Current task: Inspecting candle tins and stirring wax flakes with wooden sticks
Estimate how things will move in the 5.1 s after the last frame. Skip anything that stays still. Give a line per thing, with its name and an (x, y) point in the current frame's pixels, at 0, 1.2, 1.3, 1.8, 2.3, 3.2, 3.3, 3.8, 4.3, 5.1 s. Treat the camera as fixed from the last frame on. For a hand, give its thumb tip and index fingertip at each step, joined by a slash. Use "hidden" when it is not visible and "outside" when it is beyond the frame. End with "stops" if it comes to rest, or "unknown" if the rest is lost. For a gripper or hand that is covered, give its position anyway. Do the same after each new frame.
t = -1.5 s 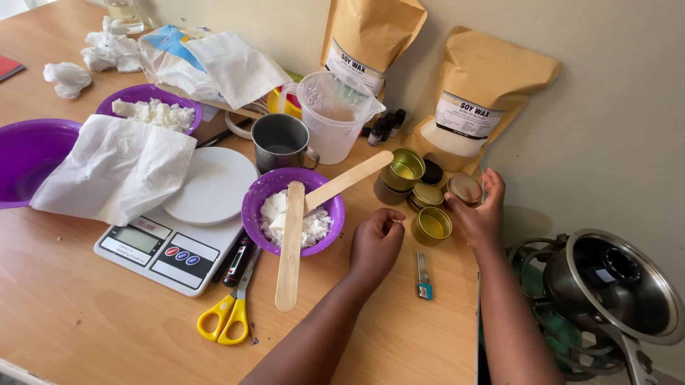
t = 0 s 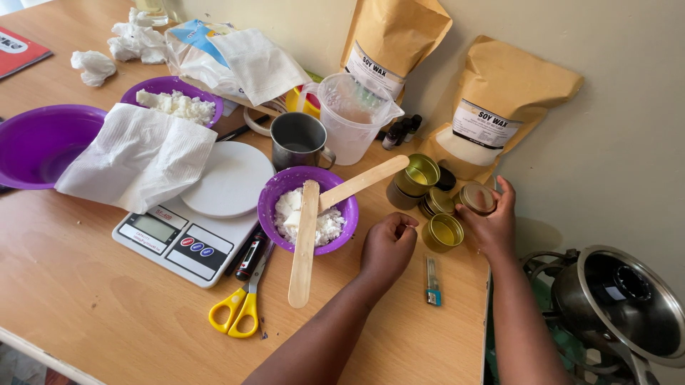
gold tin filled with white wax: (471, 205) (401, 283) (402, 281) (399, 277) (401, 276) (405, 285) (404, 287) (403, 289) (404, 294) (422, 285)
round shiny tin lid: (478, 198) (406, 273) (408, 271) (410, 277) (405, 281) (409, 290) (409, 293) (408, 295) (404, 299) (469, 288)
left hand: (408, 230)/(416, 227) (384, 245)/(420, 252) (387, 245)/(419, 254) (391, 246)/(413, 252) (395, 246)/(416, 262) (418, 270)/(420, 274) (418, 271)/(418, 277) (418, 264)/(424, 273) (416, 264)/(423, 272) (407, 253)/(426, 263)
right hand: (456, 208)/(499, 180) (378, 290)/(425, 248) (378, 286)/(422, 249) (383, 291)/(418, 260) (380, 280)/(417, 258) (391, 296)/(409, 267) (390, 300)/(406, 265) (396, 303)/(401, 263) (401, 311)/(394, 268) (497, 302)/(482, 254)

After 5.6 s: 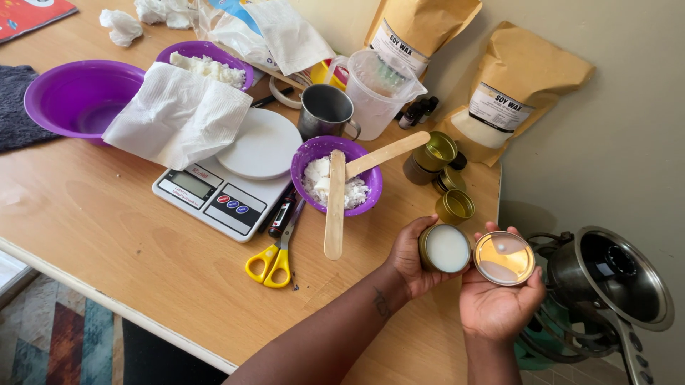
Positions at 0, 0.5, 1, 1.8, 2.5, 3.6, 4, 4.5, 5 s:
round shiny tin lid: (504, 258) (504, 259) (507, 263) (512, 277) (509, 270) (510, 285) (502, 293) (498, 274) (503, 266)
left hand: (437, 216)/(451, 229) (443, 211)/(464, 227) (449, 215)/(469, 234) (453, 218)/(473, 238) (445, 218)/(472, 233) (457, 225)/(487, 250) (453, 222)/(477, 248) (443, 216)/(472, 235) (442, 215)/(468, 233)
right hand: (536, 268)/(511, 232) (541, 271)/(508, 235) (548, 277)/(508, 238) (556, 297)/(523, 248) (553, 290)/(524, 246) (549, 311)/(523, 260) (537, 330)/(513, 270) (530, 301)/(509, 253) (543, 285)/(506, 243)

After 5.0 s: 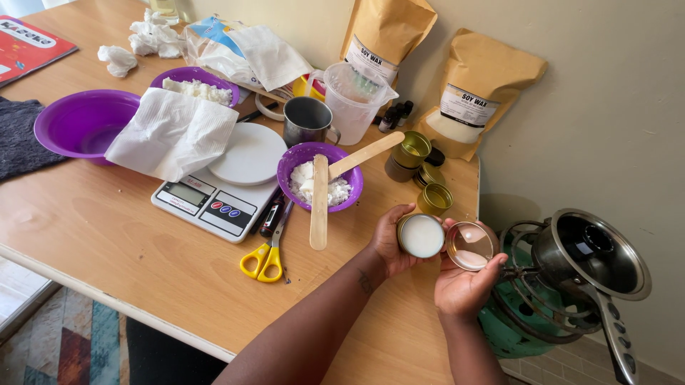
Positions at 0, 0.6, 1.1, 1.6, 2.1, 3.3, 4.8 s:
gold tin filled with white wax: (421, 236) (414, 234) (416, 236) (410, 234) (434, 223) (423, 232) (468, 169)
round shiny tin lid: (471, 245) (437, 244) (432, 241) (423, 236) (444, 220) (433, 227) (474, 161)
left hand: (415, 204)/(439, 219) (418, 204)/(425, 220) (419, 208)/(425, 221) (414, 211)/(425, 222) (414, 194)/(438, 207) (401, 201)/(418, 196) (398, 203)/(411, 208)
right hand: (506, 257)/(473, 224) (419, 257)/(457, 230) (411, 250)/(448, 225) (408, 244)/(434, 212) (416, 238)/(457, 213) (417, 246)/(452, 222) (475, 203)/(481, 180)

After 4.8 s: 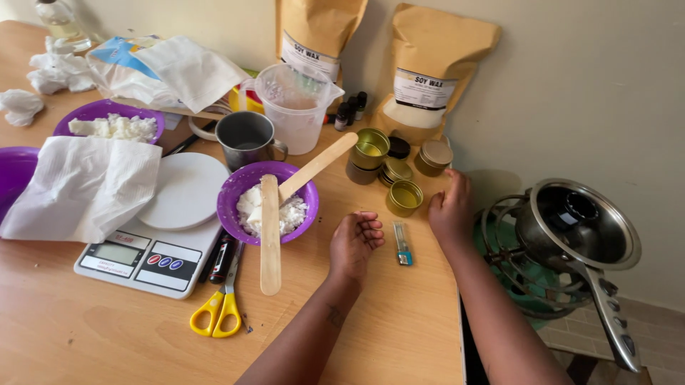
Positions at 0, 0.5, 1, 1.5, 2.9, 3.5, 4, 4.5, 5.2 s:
empty open gold tin: (405, 198) (405, 198) (412, 193) (422, 186) stops
left hand: (359, 214)/(376, 215) (362, 215)/(377, 217) (364, 215)/(378, 217) (366, 217)/(379, 217) (329, 200)/(370, 191) (423, 274)/(425, 216) (399, 230)/(389, 193) (333, 201)/(375, 207) (379, 214)/(409, 213)
right hand: (443, 196)/(446, 171) (399, 211)/(427, 177) (411, 204)/(428, 199) (419, 195)/(430, 189) (326, 256)/(340, 206) (421, 222)/(413, 184) (394, 227)/(367, 190) (319, 264)/(348, 199) (399, 216)/(407, 185)

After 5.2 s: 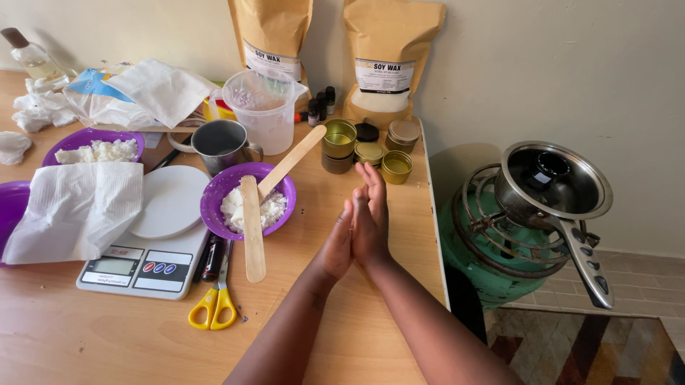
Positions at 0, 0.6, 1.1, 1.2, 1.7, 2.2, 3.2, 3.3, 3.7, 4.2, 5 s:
clear and teal lighter: hidden hidden (356, 213) (358, 210) (393, 244) (168, 255) stops
small purple bowl of wax flakes: (248, 201) (248, 201) (248, 201) (248, 201) (248, 201) (248, 201) (269, 206) (285, 215) (319, 222) stops
flat wooden stick: (253, 229) (253, 229) (253, 229) (253, 229) (253, 229) (253, 229) (268, 232) (278, 240) (301, 242) (307, 243) (328, 239)
flat wooden stick: (291, 160) (291, 160) (291, 160) (291, 160) (291, 160) (291, 160) (305, 158) (316, 160) (371, 185) (377, 187) (374, 194)
left hand: (347, 195)/(378, 191) (315, 197)/(342, 219) (340, 203)/(341, 198) (348, 206)/(348, 202) (397, 256)/(396, 246) (176, 255)/(157, 256) (241, 237)/(230, 216) (248, 238)/(238, 211) (272, 210)/(272, 199) (286, 263)/(301, 197) (338, 260)/(350, 247)
right hand: (360, 192)/(367, 164) (374, 191)/(375, 184) (350, 208)/(360, 187) (353, 202)/(365, 189) (375, 190)/(355, 198) (345, 203)/(337, 206) (355, 202)/(346, 203) (359, 202)/(352, 202) (390, 184)/(387, 181) (373, 183)/(388, 170) (372, 192)/(373, 179)

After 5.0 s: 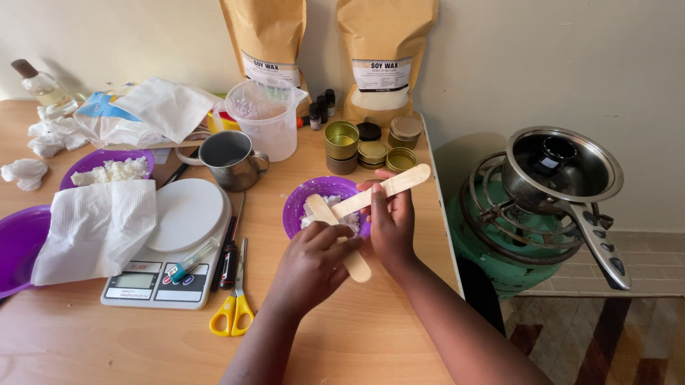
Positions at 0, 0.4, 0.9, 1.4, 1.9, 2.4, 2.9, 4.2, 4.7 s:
flat wooden stick: (338, 237) (260, 220) (253, 228) (260, 232) (264, 233) (264, 226) (263, 224) (270, 226) (255, 225)
flat wooden stick: (380, 190) (384, 192) (360, 212) (381, 203) (388, 195) (381, 199) (386, 198) (374, 199) (366, 195)
left hand: (350, 257)/(361, 244) (239, 210)/(256, 204) (222, 220)/(252, 223) (232, 223)/(257, 225) (241, 222)/(266, 225) (242, 216)/(264, 222) (239, 213)/(259, 222) (242, 216)/(264, 228) (225, 215)/(246, 225)
right hand: (378, 188)/(378, 175) (386, 187)/(386, 175) (356, 211)/(351, 202) (379, 200)/(372, 191) (390, 191)/(386, 186) (384, 191)/(385, 188) (384, 190)/(387, 190) (361, 194)/(368, 197) (367, 192)/(367, 190)

